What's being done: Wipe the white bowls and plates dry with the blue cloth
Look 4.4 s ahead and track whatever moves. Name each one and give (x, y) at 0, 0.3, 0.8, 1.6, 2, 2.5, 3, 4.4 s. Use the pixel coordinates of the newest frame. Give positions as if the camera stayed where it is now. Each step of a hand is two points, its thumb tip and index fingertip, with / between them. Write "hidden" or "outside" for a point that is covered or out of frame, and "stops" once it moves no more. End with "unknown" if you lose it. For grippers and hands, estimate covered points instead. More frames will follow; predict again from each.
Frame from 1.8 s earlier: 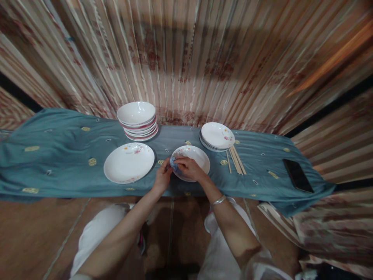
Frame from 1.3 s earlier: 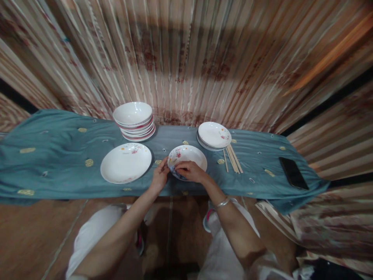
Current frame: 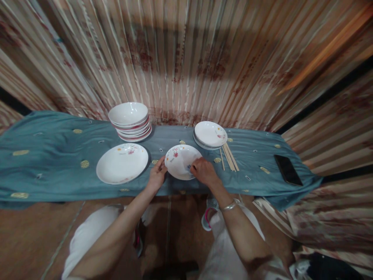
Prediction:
blue cloth: (190, 168) (190, 162) (187, 152) (193, 150) (196, 150) (204, 145) (202, 142) (175, 139)
left hand: (170, 166)/(168, 157) (170, 166)/(168, 157) (175, 169)/(172, 157) (184, 177)/(193, 175) (185, 176)/(192, 175) (184, 166)/(184, 166) (179, 159)/(178, 158) (173, 158)/(173, 154)
right hand: (192, 166)/(192, 170) (192, 160)/(191, 165) (192, 156)/(186, 153) (200, 157)/(194, 152) (204, 157)/(197, 152) (210, 153)/(204, 148) (207, 149)/(202, 145) (175, 150)/(170, 142)

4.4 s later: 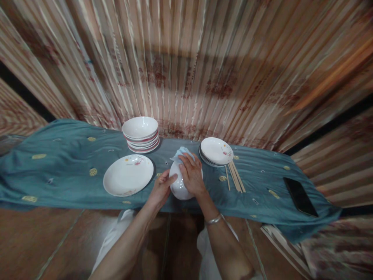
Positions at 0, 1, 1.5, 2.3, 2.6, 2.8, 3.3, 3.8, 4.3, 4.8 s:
blue cloth: (182, 154) (196, 167) (195, 177) (186, 187) (181, 188) (178, 186) (170, 179) (165, 170) (168, 165) (178, 159)
left hand: (179, 175)/(179, 169) (175, 173)/(173, 169) (172, 171)/(171, 170) (168, 173)/(171, 170) (166, 172)/(172, 168) (164, 169)/(173, 166) (161, 170)/(170, 170) (160, 170)/(169, 169) (161, 169)/(172, 165) (159, 170)/(172, 166)
right hand: (181, 166)/(177, 157) (193, 177)/(196, 166) (189, 192)/(196, 176) (178, 213)/(181, 193) (177, 213)/(174, 196) (176, 210)/(171, 195) (173, 198)/(164, 188) (166, 183)/(161, 178) (167, 170)/(165, 169) (179, 161)/(176, 161)

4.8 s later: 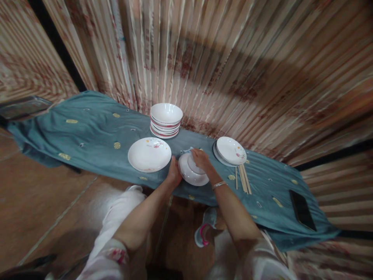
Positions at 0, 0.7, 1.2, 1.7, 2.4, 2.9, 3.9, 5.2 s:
blue cloth: (192, 150) (202, 153) (208, 160) (212, 168) (205, 178) (194, 181) (185, 164) (204, 155)
right hand: (193, 151)/(190, 152) (204, 158)/(201, 154) (208, 166)/(206, 160) (205, 174)/(208, 166) (192, 186)/(203, 176) (183, 195)/(191, 181) (183, 179)/(178, 169) (198, 161)/(203, 155)

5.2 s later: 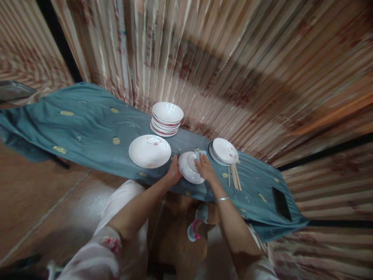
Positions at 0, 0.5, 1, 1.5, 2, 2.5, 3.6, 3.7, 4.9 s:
blue cloth: (201, 154) (205, 164) (201, 167) (194, 165) (189, 158) (195, 155) (195, 164) (195, 164) hidden
white plate with flower pattern: (192, 167) (191, 168) (193, 167) (192, 166) (193, 167) (192, 166) (195, 165) (195, 165) (216, 162)
left hand: (177, 156)/(189, 155) (177, 156)/(188, 154) (177, 155)/(188, 154) (178, 156)/(188, 154) (178, 156)/(189, 154) (178, 156)/(188, 153) (178, 155)/(190, 155) (178, 155)/(191, 156) (192, 162)/(189, 158)
right hand: (196, 160)/(199, 154) (199, 170)/(204, 164) (191, 177)/(197, 169) (185, 175)/(189, 165) (183, 167)/(189, 158) (187, 164)/(193, 155) (183, 180)/(192, 165) (183, 181)/(191, 165) (224, 166)/(223, 162)

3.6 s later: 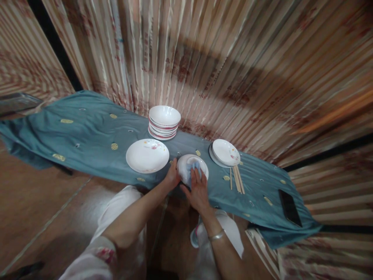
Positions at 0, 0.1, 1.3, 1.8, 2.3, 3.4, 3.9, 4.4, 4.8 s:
blue cloth: (194, 167) (194, 167) hidden hidden (213, 190) (226, 172) (226, 171) (215, 171) (183, 177)
white plate with flower pattern: (192, 170) (192, 170) (214, 165) (210, 172) (212, 165) (228, 151) stops
left hand: (176, 159)/(189, 158) (177, 159)/(190, 159) (191, 165)/(187, 161) (196, 174)/(195, 173) (199, 171)/(198, 170) (220, 153)/(213, 149) unknown
right hand: (182, 184)/(191, 169) (182, 186)/(190, 169) (225, 169)/(223, 165) (222, 171)/(219, 170) (222, 174)/(214, 175) (234, 166)/(230, 163) (234, 166)/(229, 163) (223, 165)/(217, 164) (186, 171)/(183, 171)

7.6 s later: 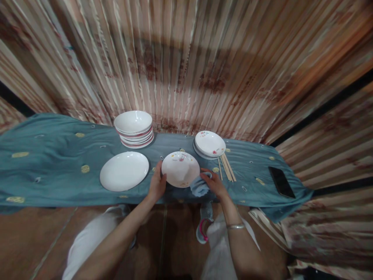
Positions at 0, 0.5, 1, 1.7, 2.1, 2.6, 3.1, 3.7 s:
blue cloth: (200, 186) (188, 173) (181, 173) (180, 172) (185, 170) (185, 168) (172, 171) (166, 161)
left hand: (165, 173)/(162, 162) (167, 171)/(162, 160) (165, 170)/(163, 163) (174, 170)/(175, 171) (181, 169)/(184, 164) (161, 167)/(163, 161) (164, 168)/(166, 162) (163, 169)/(166, 164)
right hand: (200, 174)/(199, 171) (186, 175)/(188, 164) (185, 177)/(182, 168) (184, 178)/(181, 176) (194, 172)/(190, 164) (183, 180)/(179, 177) (174, 181)/(168, 184) (166, 175)/(160, 164)

